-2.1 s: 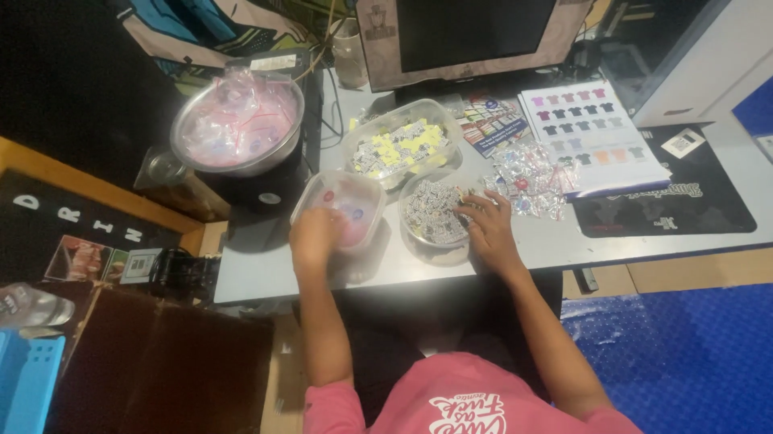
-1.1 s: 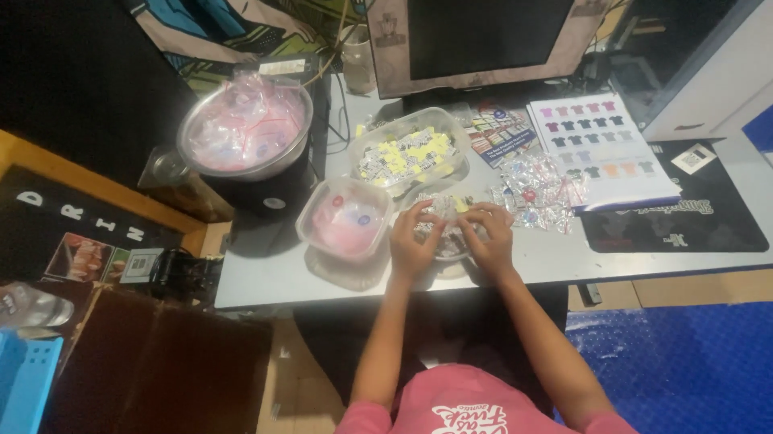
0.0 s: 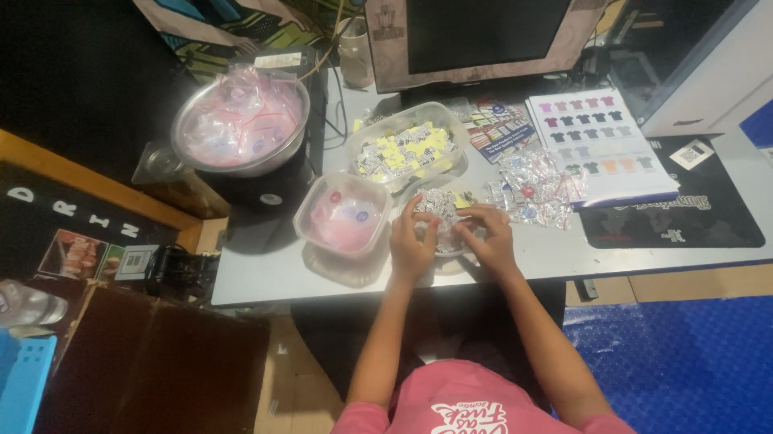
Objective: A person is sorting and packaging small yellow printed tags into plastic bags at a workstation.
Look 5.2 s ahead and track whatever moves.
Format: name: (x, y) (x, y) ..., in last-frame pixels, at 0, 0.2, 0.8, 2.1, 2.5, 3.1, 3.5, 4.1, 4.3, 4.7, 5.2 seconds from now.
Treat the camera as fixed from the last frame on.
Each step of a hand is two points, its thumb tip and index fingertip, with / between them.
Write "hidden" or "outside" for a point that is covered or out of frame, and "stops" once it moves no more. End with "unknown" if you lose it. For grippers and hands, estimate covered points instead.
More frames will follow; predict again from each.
small clear zip bag: (444, 233) (445, 233) (444, 229) (454, 234) (454, 233) (454, 234) (457, 232) (427, 232) (423, 231) (429, 231) (436, 233)
small yellow printed tag: (461, 201) (461, 201) (461, 201) (461, 201) (461, 201) (461, 201) (461, 201) (461, 201) (461, 201) (461, 201) (476, 207)
left hand: (438, 219)/(422, 197) (437, 220)/(430, 204) (434, 219)/(432, 218) (465, 250)/(463, 221) (463, 244)/(463, 221) (468, 247)/(456, 217) (466, 243)/(453, 215) (441, 239)/(423, 210) (440, 236)/(421, 208) (445, 234)/(428, 205) (459, 236)/(439, 210)
right hand: (452, 227)/(459, 213) (459, 220)/(464, 210) (458, 219)/(459, 219) (457, 228)/(460, 230) (458, 232)/(461, 234) (466, 228)/(463, 235) (477, 231)/(469, 226) (449, 242)/(438, 232) (454, 245)/(433, 235) (452, 250)/(445, 247) (477, 210)/(483, 200)

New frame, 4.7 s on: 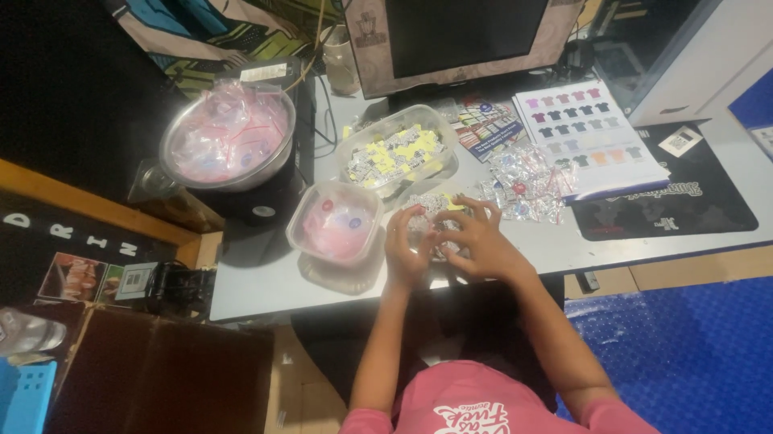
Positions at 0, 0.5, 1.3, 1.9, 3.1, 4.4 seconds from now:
small clear zip bag: (422, 234) (427, 235) (432, 237) (439, 237) (439, 239) (424, 238)
small yellow printed tag: (455, 203) (465, 208) (445, 222) (444, 232) hidden hidden
left hand: (437, 236)/(418, 208) (451, 237)/(429, 212) (454, 241)/(435, 215) (459, 247)/(440, 220) (461, 253)/(449, 223) (444, 242)/(419, 219)
right hand: (445, 251)/(439, 248) (467, 210)/(472, 200) (449, 225)/(455, 219) (448, 232)/(445, 217) (447, 238)/(443, 228) (453, 218)/(451, 211)

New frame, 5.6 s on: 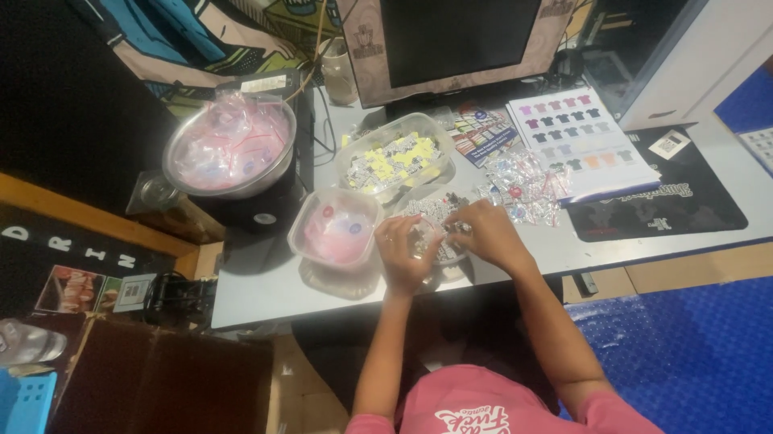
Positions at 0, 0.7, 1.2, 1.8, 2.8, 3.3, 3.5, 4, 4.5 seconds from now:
small clear zip bag: (423, 239) (424, 237) (428, 238) (434, 240) stops
small printed tag: (449, 228) (456, 213) (444, 225) (443, 232) hidden hidden hidden hidden hidden
left hand: (444, 237)/(419, 217) (449, 238)/(422, 217) (451, 241)/(427, 217) (455, 246)/(437, 224) stops
right hand: (448, 237)/(447, 225) (458, 216)/(461, 210) (453, 227)/(451, 220) (461, 236)/(450, 227) (461, 236)/(451, 230) (458, 237)/(446, 232) (459, 237)/(448, 228) (445, 233)/(445, 226) (442, 237)/(443, 226)

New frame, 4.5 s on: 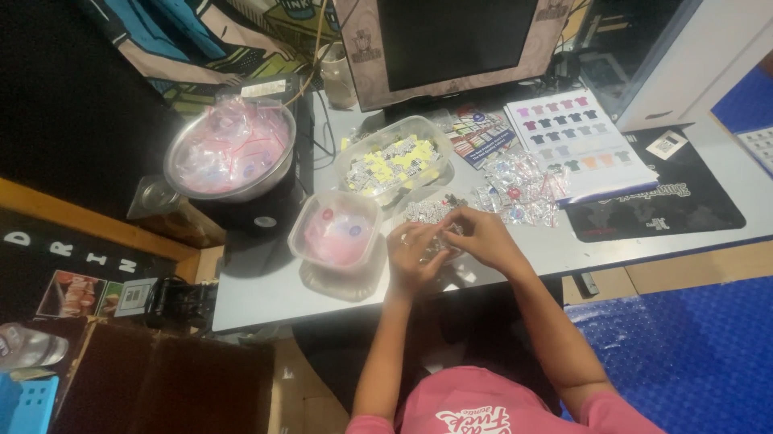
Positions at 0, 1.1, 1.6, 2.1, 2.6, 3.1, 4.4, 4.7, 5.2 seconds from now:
left hand: (454, 250)/(441, 226) (433, 236)/(419, 218) (445, 250)/(425, 220) (445, 244)/(425, 223) (436, 239)/(422, 220) (429, 233)/(414, 213) (432, 234)/(425, 226) (427, 236)/(417, 215) (452, 257)/(431, 227)
right hand: (441, 238)/(442, 227) (438, 239)/(438, 229) (444, 242)/(447, 233) (449, 242)/(445, 233) (447, 244)/(451, 236) (451, 235)/(448, 228) (448, 241)/(448, 232) (453, 228)/(452, 222) (440, 235)/(435, 230)

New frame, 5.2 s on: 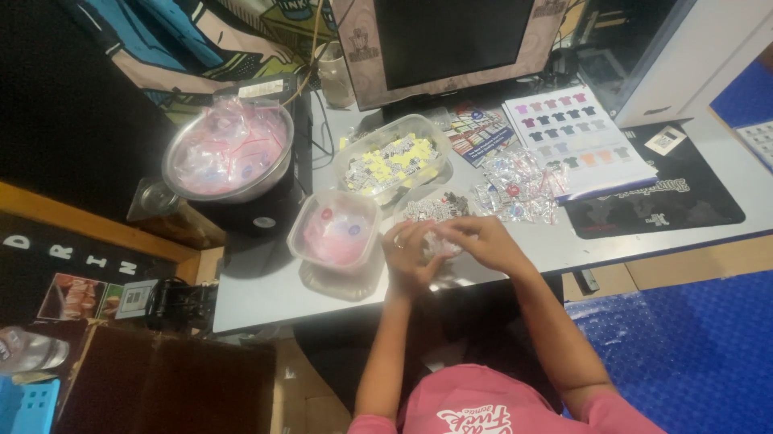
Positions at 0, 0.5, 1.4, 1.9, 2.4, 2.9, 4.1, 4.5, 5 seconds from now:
small clear zip bag: (437, 244) (423, 236) (429, 239) (431, 239) (437, 242) stops
small printed tag: hidden (446, 230) (455, 214) (441, 230) (445, 234) hidden hidden hidden hidden
left hand: (451, 255)/(429, 226) (440, 236)/(420, 212) (451, 247)/(427, 221) (451, 246)/(429, 220) (455, 246)/(439, 223) stops
right hand: (438, 234)/(434, 229) (449, 242)/(441, 233) (460, 220)/(464, 208) (455, 235)/(450, 227) (461, 236)/(450, 229) (449, 234)/(448, 222) (444, 240)/(442, 222) stops

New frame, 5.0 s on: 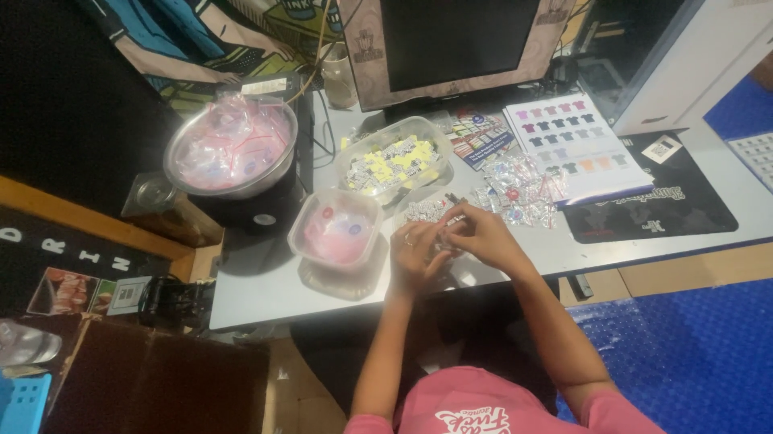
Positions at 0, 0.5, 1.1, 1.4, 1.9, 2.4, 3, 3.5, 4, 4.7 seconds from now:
left hand: (455, 253)/(442, 224) (421, 232)/(409, 214) (428, 234)/(415, 219) (426, 232)/(418, 219) (449, 248)/(425, 215) (446, 248)/(414, 221) (451, 244)/(424, 217) (452, 245)/(430, 220) (452, 245)/(433, 221) (455, 250)/(441, 225)
right hand: (446, 244)/(438, 222) (448, 230)/(451, 210) (445, 238)/(448, 218) (445, 238)/(447, 219) (444, 229)/(447, 223) (447, 232)/(441, 223) (446, 227)/(447, 220) (454, 222)/(452, 211) (445, 230)/(448, 219) (454, 239)/(449, 232)

